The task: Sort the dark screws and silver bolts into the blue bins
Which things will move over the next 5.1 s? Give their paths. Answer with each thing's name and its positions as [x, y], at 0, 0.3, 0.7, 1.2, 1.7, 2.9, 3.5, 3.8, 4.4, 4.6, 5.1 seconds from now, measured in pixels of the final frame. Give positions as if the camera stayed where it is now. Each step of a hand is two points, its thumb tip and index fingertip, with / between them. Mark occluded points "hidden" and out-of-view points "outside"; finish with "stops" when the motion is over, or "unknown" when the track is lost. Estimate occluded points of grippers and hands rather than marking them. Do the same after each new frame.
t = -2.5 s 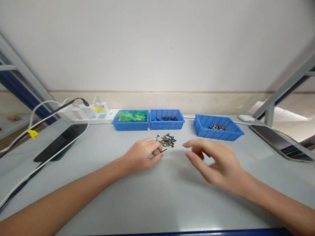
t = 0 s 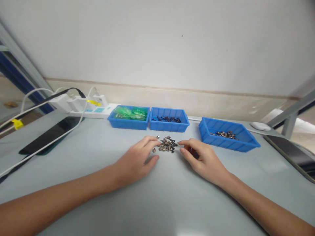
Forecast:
long dark screw: hidden hidden hidden hidden hidden [166, 154] [167, 148] [168, 149] [167, 141] stops
pile of dark screws and silver bolts: [167, 145] [167, 145] [166, 153] [165, 165] [163, 177] hidden [181, 176] stops
left hand: [156, 155]/[162, 146] [155, 151]/[160, 142] [148, 135]/[144, 122] [153, 140]/[157, 134] [182, 180]/[188, 157] [163, 152]/[164, 155] [162, 147]/[162, 149] [164, 147]/[164, 149] [163, 140]/[162, 142] [164, 141]/[163, 141] [165, 142]/[162, 144]
right hand: [183, 149]/[178, 145] [175, 156]/[176, 136] [143, 164]/[140, 140] [144, 155]/[140, 152] [165, 184]/[159, 180] [163, 181]/[163, 178] [186, 141]/[183, 143] [181, 140]/[176, 143] [171, 143]/[170, 143] [171, 141]/[171, 143] [170, 138]/[171, 143]

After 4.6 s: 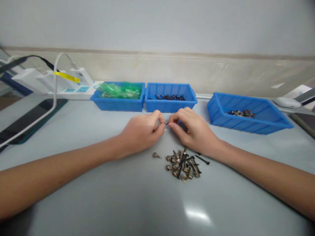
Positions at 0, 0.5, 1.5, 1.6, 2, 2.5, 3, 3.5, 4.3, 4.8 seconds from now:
left hand: [162, 125]/[161, 125] [164, 126]/[160, 128] stops

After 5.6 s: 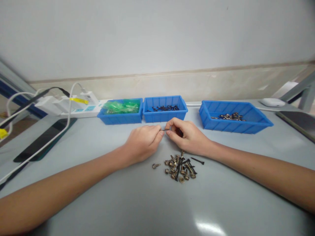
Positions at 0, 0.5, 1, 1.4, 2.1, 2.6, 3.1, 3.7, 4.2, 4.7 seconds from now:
right hand: [168, 133]/[167, 133] [168, 132]/[164, 132] [167, 132]/[171, 139] [166, 133]/[168, 136] [167, 131]/[167, 135] [167, 134]/[167, 133] [168, 131]/[168, 134] [167, 133]/[167, 133] [167, 134]/[168, 136] [167, 133]/[167, 136]

